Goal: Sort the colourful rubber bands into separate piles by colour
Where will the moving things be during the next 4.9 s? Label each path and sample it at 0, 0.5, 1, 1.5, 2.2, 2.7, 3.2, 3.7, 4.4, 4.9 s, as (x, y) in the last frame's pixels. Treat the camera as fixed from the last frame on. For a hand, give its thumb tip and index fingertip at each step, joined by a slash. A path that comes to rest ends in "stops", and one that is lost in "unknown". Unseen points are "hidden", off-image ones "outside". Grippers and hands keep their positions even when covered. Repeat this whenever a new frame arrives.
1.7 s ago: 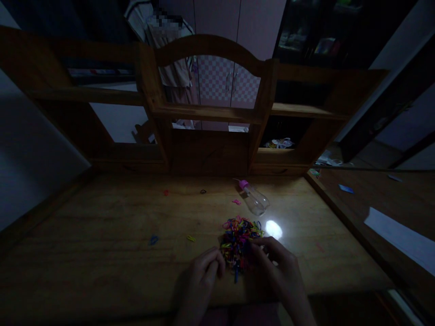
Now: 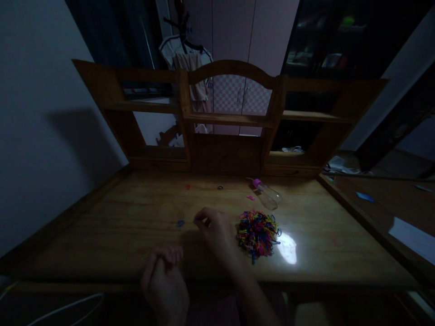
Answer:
blue rubber band: (195, 222) (181, 224) stops
yellow rubber band: hidden hidden hidden hidden (243, 229) (214, 222) hidden hidden (219, 232) hidden
yellow rubber band: hidden hidden hidden hidden hidden hidden hidden (241, 232) (220, 230) hidden
left hand: (173, 251)/(171, 264) (167, 245)/(167, 253) (228, 216)/(235, 218) (246, 226)/(249, 225) (246, 235)/(244, 233) (213, 220)/(213, 219) (239, 236)/(241, 231) (243, 236)/(240, 232) (220, 228)/(223, 226) (249, 212)/(255, 211)
right hand: (199, 221)/(195, 221) (188, 223)/(181, 213) (279, 216)/(276, 214) (277, 227)/(272, 220) (276, 229)/(272, 221) (276, 229)/(272, 221) (276, 229)/(272, 222) (275, 229)/(272, 222) (282, 226)/(279, 222) (264, 230)/(261, 215)

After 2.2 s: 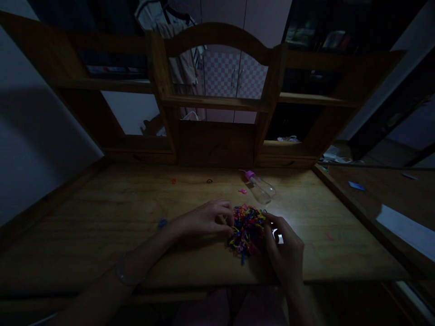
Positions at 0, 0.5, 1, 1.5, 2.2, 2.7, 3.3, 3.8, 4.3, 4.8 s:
yellow rubber band: (231, 227) (199, 220) hidden hidden (205, 231) hidden hidden hidden hidden hidden
yellow rubber band: hidden hidden hidden (231, 229) (208, 228) hidden hidden hidden hidden hidden
left hand: (235, 234)/(232, 231) (198, 218)/(199, 217) (227, 235)/(229, 229) (231, 234)/(229, 230) (206, 227)/(210, 224) (238, 208)/(245, 207) (241, 219)/(249, 218) (241, 218)/(246, 219) (240, 215)/(244, 215) (238, 215)/(245, 216)
right hand: (268, 226)/(263, 218) (268, 226)/(263, 217) (268, 226)/(264, 218) (267, 226)/(264, 218) (274, 222)/(271, 218) (255, 227)/(252, 211) (252, 228)/(248, 216) (253, 226)/(250, 222) (259, 225)/(255, 222) (238, 190)/(236, 189)

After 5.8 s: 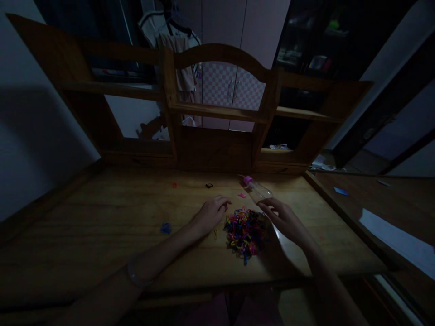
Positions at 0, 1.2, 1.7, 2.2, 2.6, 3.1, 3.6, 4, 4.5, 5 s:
orange rubber band: hidden (252, 205) (208, 180) (176, 180) (177, 183) stops
left hand: (224, 206)/(233, 206) (228, 209)/(236, 211) (227, 211)/(237, 212) (228, 215)/(236, 214) (228, 210)/(238, 210) (231, 202)/(235, 201) (234, 206)/(234, 202) (235, 208)/(235, 200) (236, 209)/(236, 197) (225, 200)/(228, 200)
right hand: (263, 205)/(258, 207) (256, 208)/(255, 205) (213, 185)/(209, 182) (180, 182)/(174, 179) (202, 162)/(200, 163) (244, 187)/(241, 190) (237, 206)/(235, 198) (243, 207)/(238, 200) (238, 210)/(236, 208) (246, 197)/(243, 196)

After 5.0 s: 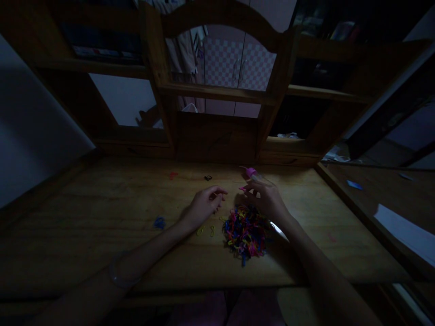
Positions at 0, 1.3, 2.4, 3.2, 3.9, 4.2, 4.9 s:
heap of multicoloured rubber bands: (247, 233) (247, 233) (247, 233) (247, 233) (243, 243) (260, 229) (262, 247)
right hand: (247, 192)/(245, 190) (227, 214)/(219, 217) (248, 191)/(243, 199) (248, 198)/(253, 207) (238, 227)/(233, 227) (227, 248)/(220, 236) (273, 209)/(265, 202)

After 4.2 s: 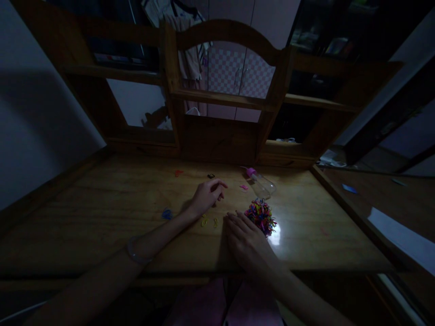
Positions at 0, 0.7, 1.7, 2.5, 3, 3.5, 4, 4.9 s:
heap of multicoloured rubber bands: (259, 220) (260, 231) stops
black rubber band: hidden hidden hidden (244, 203) (241, 197) (212, 175) stops
left hand: (224, 187)/(227, 188) (225, 188)/(229, 189) (227, 191)/(231, 192) (245, 205)/(245, 204) (240, 197)/(239, 198) (215, 172)/(216, 173) (201, 170)/(204, 171) (205, 175)/(207, 176)
right hand: (229, 238)/(222, 228) (271, 204)/(263, 198) (270, 206)/(267, 202) (248, 208)/(248, 203) (247, 210)/(248, 202) (264, 201)/(262, 196) (247, 187)/(244, 183) (264, 190)/(256, 186)

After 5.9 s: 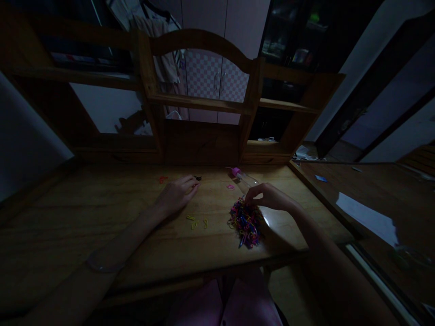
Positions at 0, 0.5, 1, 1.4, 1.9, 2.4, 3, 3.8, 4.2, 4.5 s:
pink rubber band: hidden (239, 197) (214, 197) (225, 188) (231, 182) (229, 188) stops
yellow rubber band: hidden hidden (212, 198) (206, 220) (203, 221) (199, 221) stops
left hand: (198, 187)/(201, 186) (202, 190)/(206, 188) (213, 202)/(217, 197) (206, 222)/(206, 222) (214, 223)/(213, 224) (210, 206)/(208, 216) (212, 206)/(211, 211) (192, 176)/(194, 185) stops
right hand: (249, 204)/(246, 203) (244, 197)/(241, 195) (217, 199)/(215, 197) (227, 189)/(226, 187) (233, 183)/(232, 182) (234, 185)/(232, 184) (234, 220)/(231, 222) (233, 218)/(227, 220) (236, 223)/(232, 221) (237, 213)/(235, 210)

